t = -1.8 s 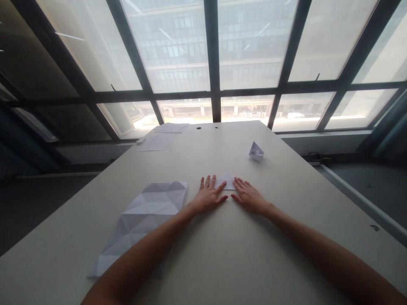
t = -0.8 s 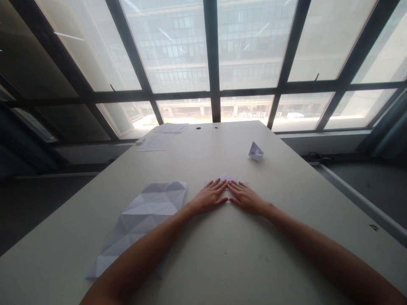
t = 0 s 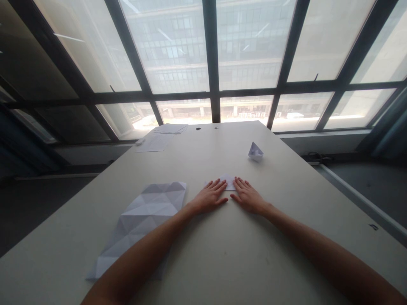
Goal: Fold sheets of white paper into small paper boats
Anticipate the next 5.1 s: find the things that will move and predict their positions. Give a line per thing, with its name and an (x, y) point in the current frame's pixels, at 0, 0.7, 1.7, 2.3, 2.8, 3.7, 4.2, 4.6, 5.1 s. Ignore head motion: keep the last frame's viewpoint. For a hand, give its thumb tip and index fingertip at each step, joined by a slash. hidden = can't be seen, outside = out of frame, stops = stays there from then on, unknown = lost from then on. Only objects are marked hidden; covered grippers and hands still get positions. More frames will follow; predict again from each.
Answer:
right hand: (231, 195)/(233, 181) (232, 194)/(235, 181) (232, 196)/(231, 182) (232, 193)/(236, 180) (234, 194)/(236, 181) (234, 194)/(234, 183) (234, 193)/(233, 183) (238, 189)/(236, 176) (234, 189)/(236, 184)

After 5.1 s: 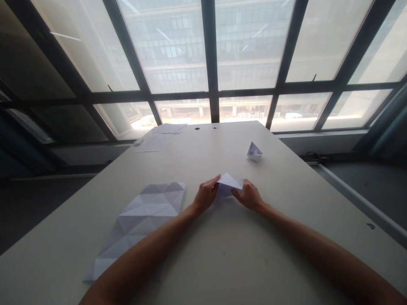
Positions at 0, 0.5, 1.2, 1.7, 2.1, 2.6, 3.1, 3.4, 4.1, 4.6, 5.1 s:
small folded white paper: (228, 184) (226, 190) (227, 191) (228, 192) (227, 192) (225, 193) (225, 192) (226, 192) (227, 192) (229, 190) (227, 188)
left hand: (218, 183)/(221, 175) (215, 184)/(221, 177) (217, 193)/(226, 184) (224, 194)/(229, 187) (225, 199)/(227, 193) (222, 197)/(224, 194) (223, 191)/(225, 189) (223, 194)/(227, 188) (224, 198)/(230, 186) (226, 199)/(229, 197) (224, 193)/(225, 196)
right hand: (233, 189)/(234, 184) (236, 187)/(230, 183) (239, 194)/(229, 183) (231, 195)/(228, 183) (232, 195)/(228, 183) (234, 197)/(225, 202) (236, 200)/(224, 204) (237, 199)/(224, 202) (231, 196)/(228, 198) (236, 193)/(232, 194) (231, 198)/(229, 194)

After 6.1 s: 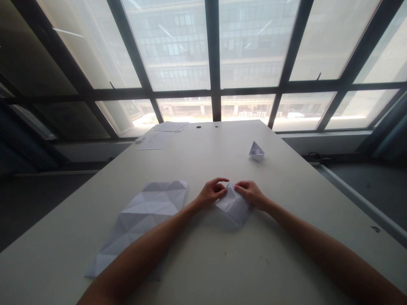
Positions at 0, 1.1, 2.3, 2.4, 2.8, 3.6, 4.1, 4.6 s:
small folded white paper: (232, 204) (233, 210) (234, 210) (233, 210) (234, 211) (235, 209) (230, 200) (231, 190)
left hand: (229, 191)/(230, 183) (228, 195)/(229, 196) (224, 189)/(226, 192) (224, 189)/(226, 193) (226, 196)/(227, 191) (228, 203)/(234, 192) (223, 189)/(228, 186) (227, 198)/(233, 195)
right hand: (234, 188)/(233, 191) (233, 196)/(230, 198) (234, 198)/(227, 201) (234, 199)/(227, 203) (237, 196)/(233, 202) (235, 196)/(231, 191) (236, 193)/(229, 190) (235, 191)/(235, 185)

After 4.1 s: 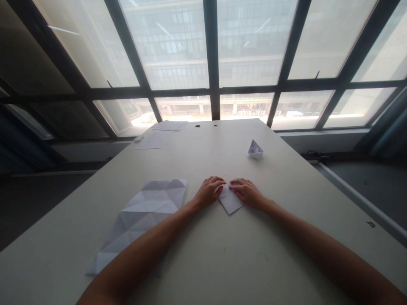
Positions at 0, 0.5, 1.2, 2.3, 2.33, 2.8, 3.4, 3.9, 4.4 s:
small folded white paper: (230, 198) (231, 188) (228, 188) (228, 189) (228, 189) (228, 186) (228, 192) stops
left hand: (222, 187)/(228, 184) (227, 196)/(232, 193) (225, 192)/(226, 181) (227, 202)/(231, 184) (227, 202)/(230, 184) (226, 193)/(232, 191) (222, 184)/(224, 186) (221, 187)/(226, 184) (227, 197)/(229, 181)
right hand: (235, 191)/(228, 189) (234, 189)/(234, 183) (232, 198)/(226, 196) (233, 199)/(228, 190) (233, 199)/(228, 190) (234, 193)/(229, 190) (237, 185)/(232, 182) (236, 187)/(231, 186) (232, 199)/(224, 183)

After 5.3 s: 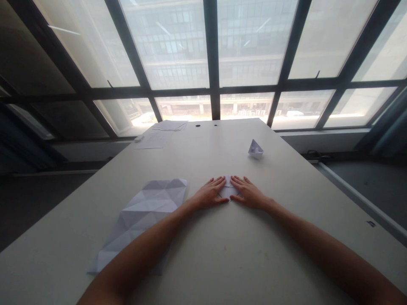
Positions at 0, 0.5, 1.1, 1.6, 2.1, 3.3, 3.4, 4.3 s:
left hand: (228, 201)/(228, 180) (228, 202)/(228, 179) (226, 189)/(226, 185) (222, 180)/(223, 180) (222, 186)/(225, 186) (224, 190)/(228, 183) (224, 191)/(229, 183) (223, 194)/(231, 186)
right hand: (231, 198)/(228, 180) (231, 200)/(229, 179) (233, 188)/(231, 188) (237, 183)/(238, 172) (236, 186)/(236, 186) (231, 196)/(225, 192) (231, 195)/(224, 191) (232, 189)/(228, 181)

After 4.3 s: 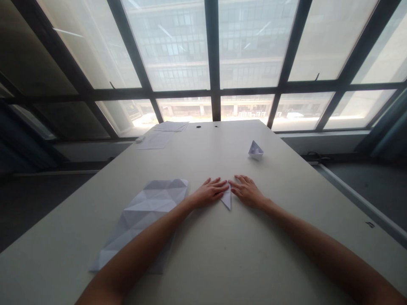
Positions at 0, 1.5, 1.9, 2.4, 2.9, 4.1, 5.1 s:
small folded white paper: (226, 196) (227, 190) stops
right hand: (232, 190)/(228, 182) (233, 193)/(233, 188) (233, 193)/(233, 188) (236, 186)/(234, 185) (238, 191)/(230, 190) stops

